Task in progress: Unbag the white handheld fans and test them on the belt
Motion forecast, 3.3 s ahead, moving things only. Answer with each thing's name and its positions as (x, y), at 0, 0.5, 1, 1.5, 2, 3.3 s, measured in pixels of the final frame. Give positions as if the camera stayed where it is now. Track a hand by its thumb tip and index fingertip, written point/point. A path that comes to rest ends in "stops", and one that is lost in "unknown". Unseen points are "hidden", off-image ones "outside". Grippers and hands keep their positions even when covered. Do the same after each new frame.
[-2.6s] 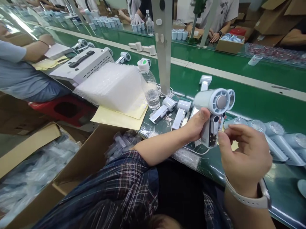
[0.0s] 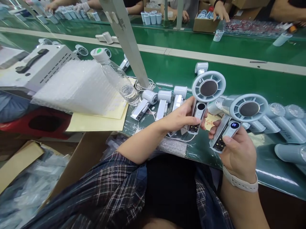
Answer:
pale blue-white handheld fan: (204, 100) (202, 99) (204, 102) (209, 107) (206, 109) (216, 121)
pale blue-white handheld fan: (237, 120) (234, 120) (238, 123) (239, 124) (232, 119) (256, 131)
left hand: (206, 123)/(204, 106) (205, 115)/(203, 102) (206, 117)/(205, 103) (209, 126)/(203, 106) (202, 106)/(202, 105) (209, 138)/(214, 117)
right hand: (221, 133)/(223, 123) (223, 129)/(222, 120) (228, 132)/(224, 124) (254, 126)/(223, 121) (243, 118)/(226, 114) (237, 138)/(242, 125)

